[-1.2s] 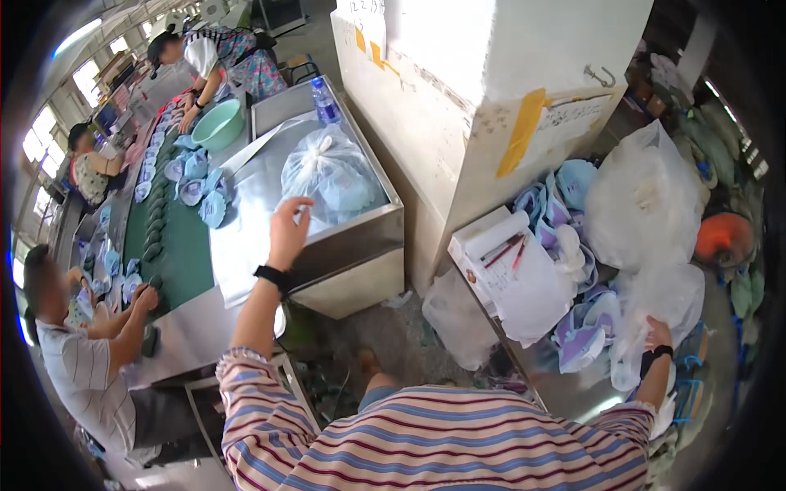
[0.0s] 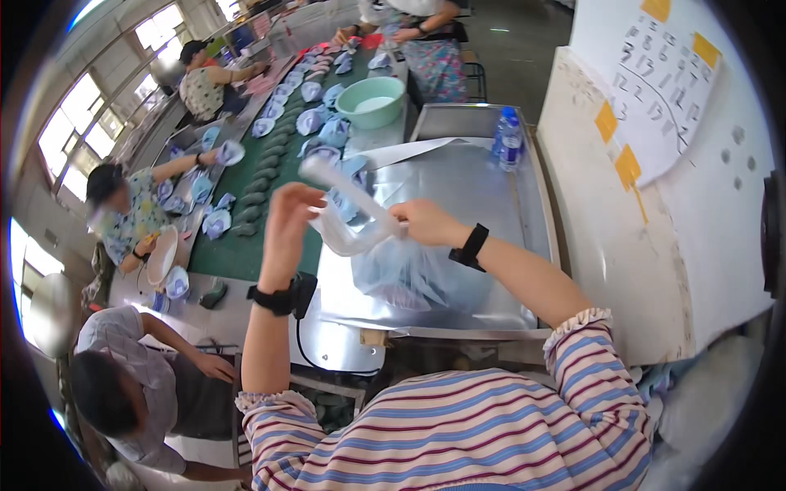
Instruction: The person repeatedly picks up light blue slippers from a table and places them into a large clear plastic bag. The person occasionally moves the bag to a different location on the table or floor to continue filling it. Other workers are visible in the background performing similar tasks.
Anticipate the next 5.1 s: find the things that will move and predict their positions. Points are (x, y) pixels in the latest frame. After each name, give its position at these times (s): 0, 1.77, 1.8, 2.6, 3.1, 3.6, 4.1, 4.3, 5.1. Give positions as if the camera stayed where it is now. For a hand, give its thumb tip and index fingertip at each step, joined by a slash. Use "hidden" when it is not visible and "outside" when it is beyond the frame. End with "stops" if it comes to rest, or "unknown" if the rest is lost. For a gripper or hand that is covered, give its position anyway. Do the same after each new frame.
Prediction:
large clear plastic bag: (405, 258) (348, 271) (351, 275) (379, 277) (359, 277) (389, 284) (364, 287) (357, 291) (359, 282)
stack of light blue shoe uppers: hidden hidden hidden (330, 274) (330, 274) (330, 274) (332, 283) (340, 281) (358, 275)
left hand: (327, 218)/(329, 200) (312, 338)/(314, 327) (320, 338)/(323, 328) (330, 343)/(320, 328) (304, 286)/(290, 276) (313, 306)/(315, 300) (312, 330)/(311, 327) (313, 301)/(305, 294) (310, 292)/(317, 282)
right hand: (401, 231)/(389, 223) (457, 248)/(458, 243) (448, 250)/(448, 246) (464, 271)/(463, 260) (404, 196)/(405, 181) (447, 215)/(444, 215) (335, 275)/(333, 250) (335, 275)/(331, 255) (405, 254)/(379, 251)

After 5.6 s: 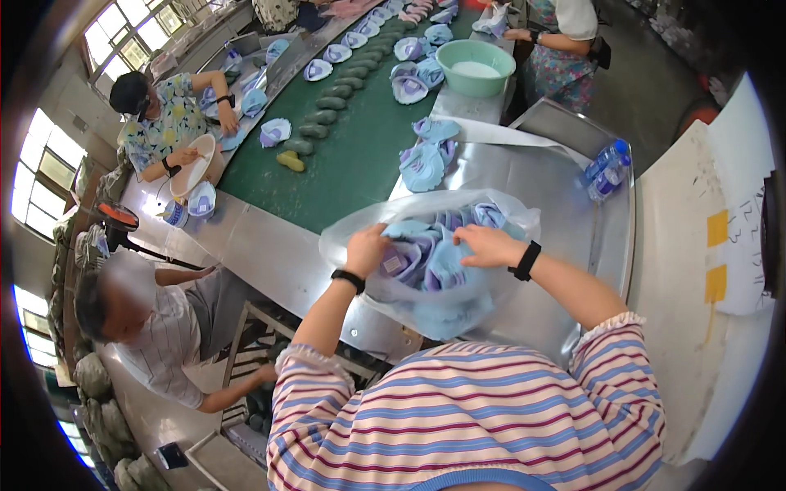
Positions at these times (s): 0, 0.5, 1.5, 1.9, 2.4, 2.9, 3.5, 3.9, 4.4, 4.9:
stack of light blue shoe uppers: (424, 254) (407, 254) (339, 213) (343, 202) (375, 156) stops
light blue shoe upper: hidden hidden (341, 148) (345, 134) (380, 119) stops
light blue shoe upper: hidden hidden hidden hidden (423, 261) (442, 262) (447, 282) (400, 224) (395, 227) (389, 215)
stack of light blue shoe uppers: hidden hidden hidden hidden hidden hidden (476, 247) (465, 182) (461, 204) (456, 226)
left hand: (383, 243)/(386, 237) (376, 245)/(376, 219) (350, 169)/(339, 150) (345, 137)/(346, 130) (343, 176)/(343, 175) (429, 267)/(434, 222) (427, 294)/(421, 278) (387, 243)/(386, 223) (388, 243)/(385, 230) (362, 205)/(364, 205)
right hand: (469, 264)/(462, 244) (421, 215)/(408, 205) (371, 187)/(359, 169) (377, 169)/(362, 182) (452, 141)/(444, 150) (481, 207)/(468, 195) (477, 232)/(472, 232) (488, 203)/(483, 183) (459, 235)/(461, 190) (474, 221)/(445, 186)

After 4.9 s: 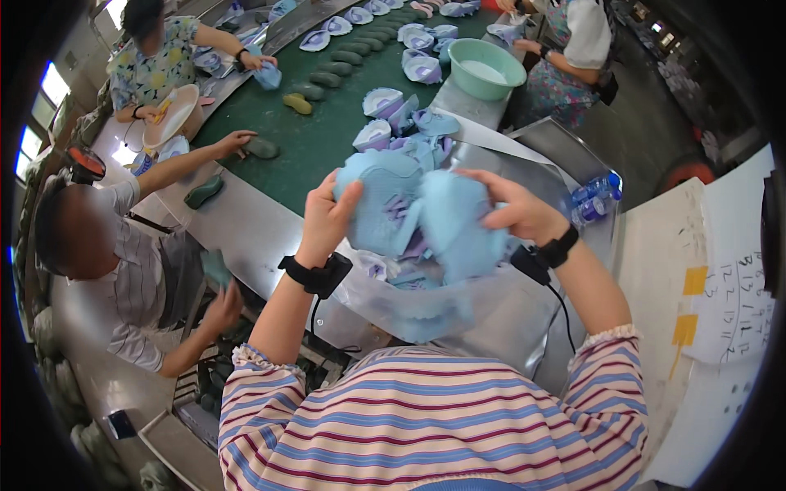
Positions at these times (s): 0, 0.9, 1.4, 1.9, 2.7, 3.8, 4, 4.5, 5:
light blue shoe upper: (381, 200) (381, 186) (450, 141) (467, 160) (491, 191) stops
stack of light blue shoe uppers: (462, 223) (409, 189) (534, 110) (390, 115) (257, 114) stops
stack of light blue shoe uppers: hidden hidden (427, 230) (427, 230) (434, 233) (436, 263) (431, 269) (456, 257) (503, 207)
left hand: (362, 184)/(360, 185) (374, 179)/(375, 169) (435, 127)/(441, 119) (383, 133)/(370, 120) (408, 255)/(415, 220) (433, 253)/(403, 243) (413, 265)/(411, 254) (418, 254)/(427, 243) (463, 216)/(472, 200)
right hand: (484, 222)/(454, 180) (429, 199)/(414, 168) (558, 141)/(546, 115) (451, 168)/(459, 143) (476, 224)/(472, 200) (459, 267)/(446, 244) (468, 262)/(461, 244) (488, 311)/(491, 260) (524, 286)/(532, 281)

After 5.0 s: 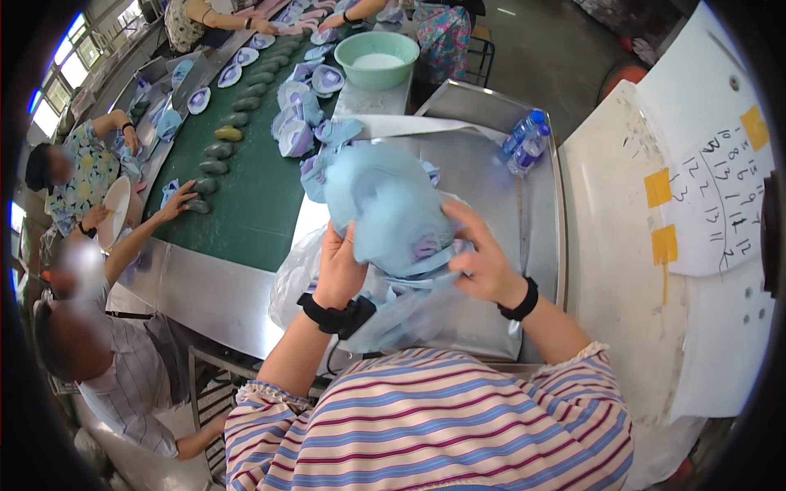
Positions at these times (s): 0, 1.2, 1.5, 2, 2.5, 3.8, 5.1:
stack of light blue shoe uppers: (387, 209) (372, 210) (226, 172) (150, 186) (160, 199) (160, 199) hidden
light blue shoe upper: hidden hidden (468, 166) (480, 181) (491, 196) stops
stack of light blue shoe uppers: hidden hidden (389, 255) (389, 255) (413, 254) (401, 273) (167, 159)
left hand: (358, 228)/(366, 208) (344, 222)/(346, 211) (225, 186)/(230, 185) (177, 172)/(177, 170) (392, 258)/(390, 229) (357, 270)/(361, 275) (156, 169)/(162, 173)
right hand: (448, 274)/(450, 269) (435, 240)/(441, 227) (477, 166)/(481, 134) (424, 216)/(416, 208) (447, 228)/(451, 215) (441, 255)/(419, 252) (396, 271)/(387, 242)

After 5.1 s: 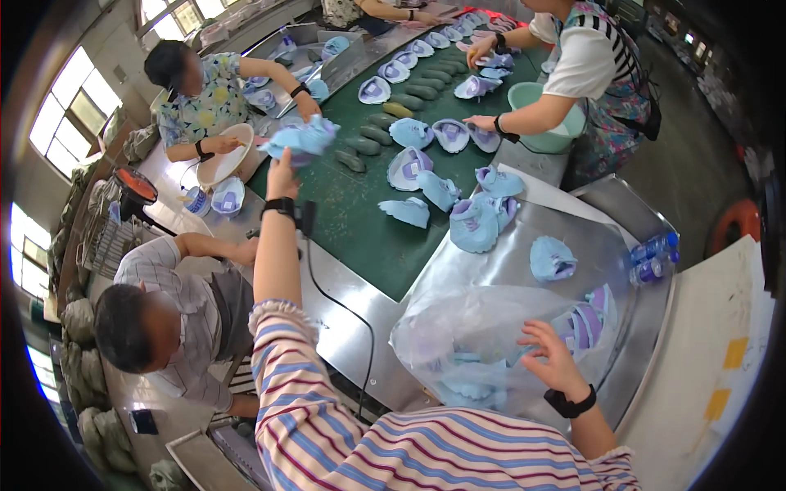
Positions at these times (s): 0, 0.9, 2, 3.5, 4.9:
stack of light blue shoe uppers: (301, 139) (356, 169) (356, 169) (356, 169) hidden
stack of light blue shoe uppers: (586, 322) (565, 330) (539, 312) (551, 327) (616, 290)
light blue shoe upper: hidden hidden hidden (509, 328) (318, 205)
left hand: (287, 146)/(291, 152) (544, 355)/(555, 335) (540, 317)/(539, 311) (483, 335)/(492, 327) (311, 204)/(303, 183)
right hand: (524, 361)/(525, 329) (582, 315)/(593, 295) (587, 340)/(565, 316) (565, 341)/(559, 313) (639, 306)/(640, 300)

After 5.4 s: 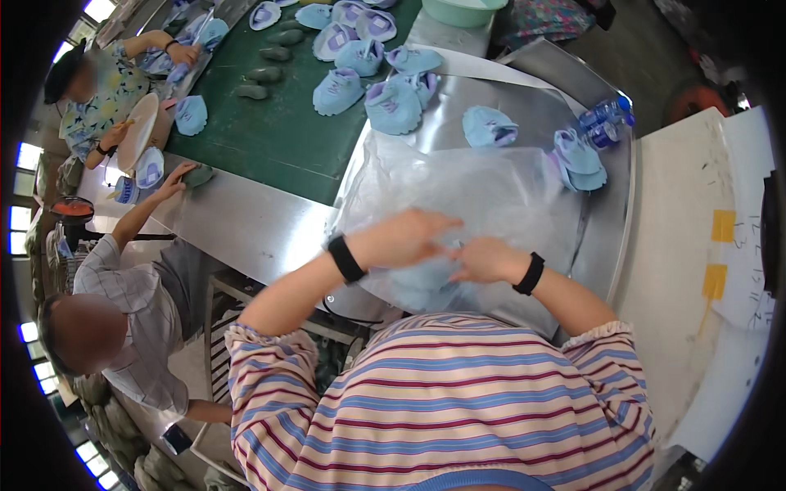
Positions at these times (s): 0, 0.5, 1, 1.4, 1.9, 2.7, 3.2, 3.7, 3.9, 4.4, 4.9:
large clear plastic bag: (448, 221) (435, 252) (435, 241) (440, 236) (431, 234) (443, 249) stops
stack of light blue shoe uppers: (424, 282) (424, 282) (444, 256) (407, 262) (381, 288) (441, 228) (479, 181) (535, 98) (541, 154) stops
light blue shoe upper: hidden hidden hidden hidden hidden (486, 277) (477, 244) (520, 261) (610, 255) (423, 214) (512, 249)
light blue shoe upper: hidden hidden hidden hidden hidden hidden hidden hidden hidden (364, 232) (376, 200)
left hand: (439, 238)/(450, 215) (371, 310)/(361, 285) (420, 308)/(423, 263) (377, 274)/(396, 268) (369, 328)/(362, 323) (407, 241)/(406, 218) (469, 207)/(468, 172) (527, 113)/(524, 109) (492, 198)/(494, 207) (369, 239)/(374, 216) (346, 229)/(341, 189)
right hand: (456, 274)/(460, 262) (482, 289)/(484, 274) (481, 240)/(494, 216) (495, 269)/(488, 272) (421, 277)/(424, 280) (512, 250)/(499, 249) (506, 244)/(514, 229) (550, 276)/(560, 261) (628, 266)/(616, 232) (441, 189)/(433, 187) (502, 191)/(479, 189)

